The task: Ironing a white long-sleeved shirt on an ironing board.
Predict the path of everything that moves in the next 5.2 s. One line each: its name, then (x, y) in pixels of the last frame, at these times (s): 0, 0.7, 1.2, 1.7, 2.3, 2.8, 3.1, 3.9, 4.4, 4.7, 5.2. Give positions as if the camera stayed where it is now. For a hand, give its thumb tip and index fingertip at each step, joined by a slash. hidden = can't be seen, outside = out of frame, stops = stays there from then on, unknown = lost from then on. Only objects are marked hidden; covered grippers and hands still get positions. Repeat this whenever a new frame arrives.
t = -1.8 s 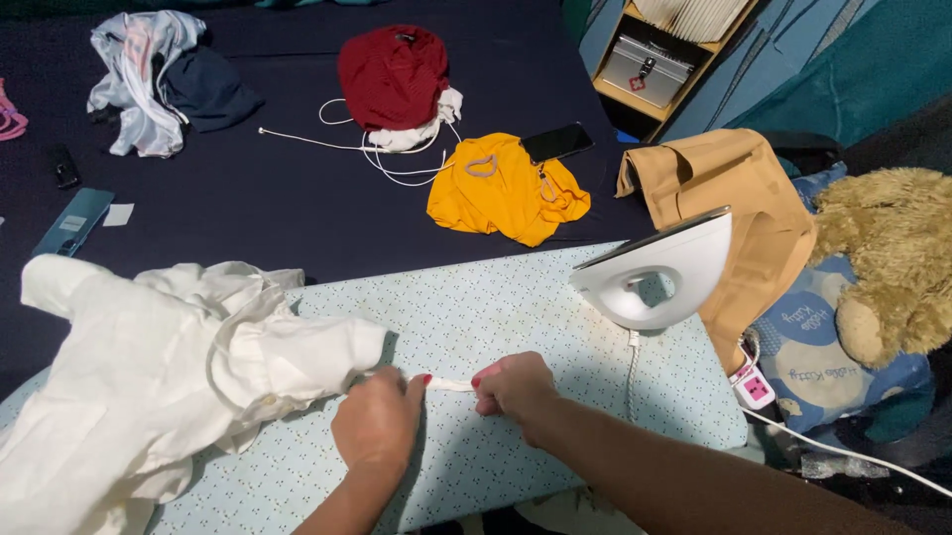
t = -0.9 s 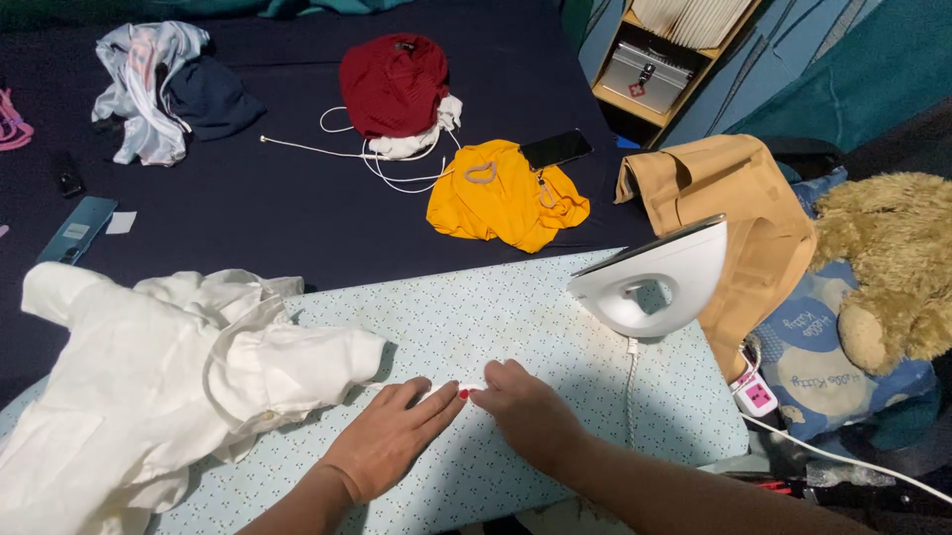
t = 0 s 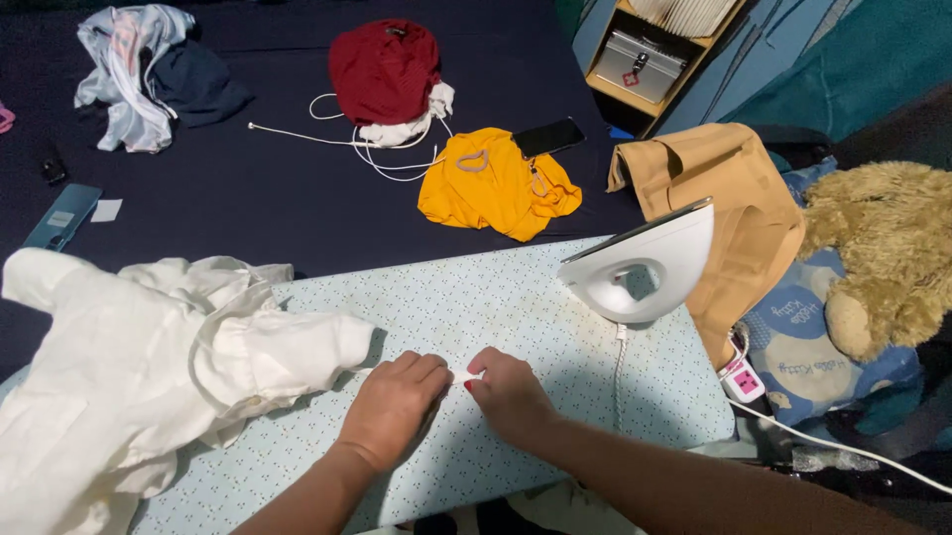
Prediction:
white long-sleeved shirt: (146, 379) (139, 383) (148, 384) (152, 383) (162, 383) (164, 370) (165, 361) (178, 352) (174, 356) (169, 348) (163, 350)
white clothes iron: (643, 267) (643, 267) (643, 267) (643, 267) (643, 267) (643, 267) (643, 267) (650, 257) (591, 284) (570, 299) (549, 292)
left hand: (438, 396)/(443, 385) (447, 388)/(452, 374) (453, 381)/(452, 382) (448, 376)/(443, 377) (465, 372)/(460, 378) (454, 352)/(440, 354) (451, 347)/(438, 358) (455, 322)/(452, 323) (446, 319)/(446, 320) (445, 317)/(444, 315) (441, 312)/(428, 311)
right hand: (474, 383)/(475, 373) (464, 386)/(470, 381) (463, 377)/(465, 375) (484, 380)/(486, 386) (484, 372)/(489, 383) (511, 380)/(507, 385) (605, 371)/(615, 384) (646, 281)/(646, 275) (566, 279)/(590, 263) (547, 317)/(563, 288) (529, 314)/(539, 284)

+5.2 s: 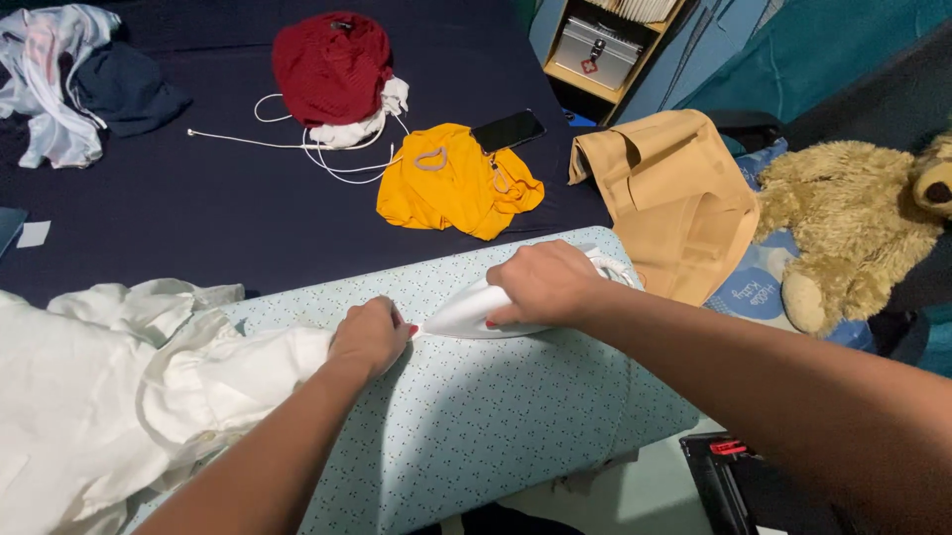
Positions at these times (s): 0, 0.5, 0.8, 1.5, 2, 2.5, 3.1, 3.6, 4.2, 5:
white long-sleeved shirt: (104, 395) (74, 402) (56, 428) (56, 431) (22, 427) (2, 424) (15, 415) outside outside (6, 431)
white clothes iron: (513, 305) (496, 302) (465, 317) (450, 338) (407, 345) (383, 353) (353, 351) (342, 369) (337, 363) (304, 381)
left hand: (408, 327)/(395, 327) (380, 351)/(367, 345) (351, 368)/(339, 360) (352, 373)/(334, 363) (297, 375)/(293, 369) (215, 426)/(220, 397) (210, 400)/(209, 392) (200, 461)/(185, 373) (167, 391)/(144, 410) (168, 377)/(165, 364)
right hand: (494, 328)/(504, 296) (481, 328)/(482, 293) (450, 338)/(455, 305) (434, 360)/(448, 329) (388, 365)/(407, 329) (358, 370)/(383, 336) (329, 375)/(347, 338) (318, 395)/(334, 357) (311, 387)/(329, 351) (266, 401)/(304, 368)

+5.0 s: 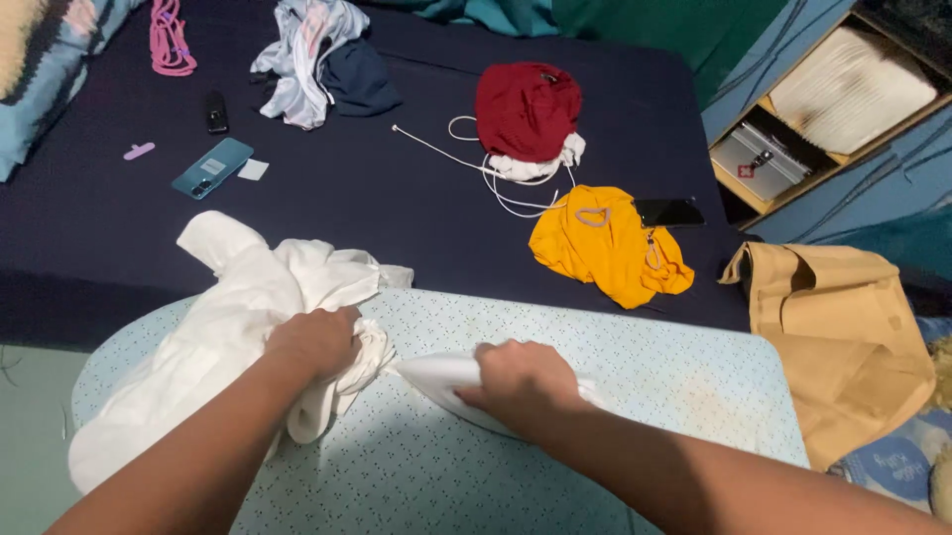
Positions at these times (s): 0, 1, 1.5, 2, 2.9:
white long-sleeved shirt: (235, 339) (232, 346) (234, 347) (230, 348) (220, 351)
white clothes iron: (491, 391) (498, 395) (502, 397) (576, 409) (581, 394)
left hand: (357, 338)/(350, 325) (353, 344)/(348, 330) (353, 344)/(347, 330) (353, 344)/(344, 331) (417, 382)/(411, 358)
right hand: (457, 397)/(488, 378) (467, 405)/(495, 386) (469, 406)/(496, 389) (545, 419)/(564, 391) (559, 402)/(575, 374)

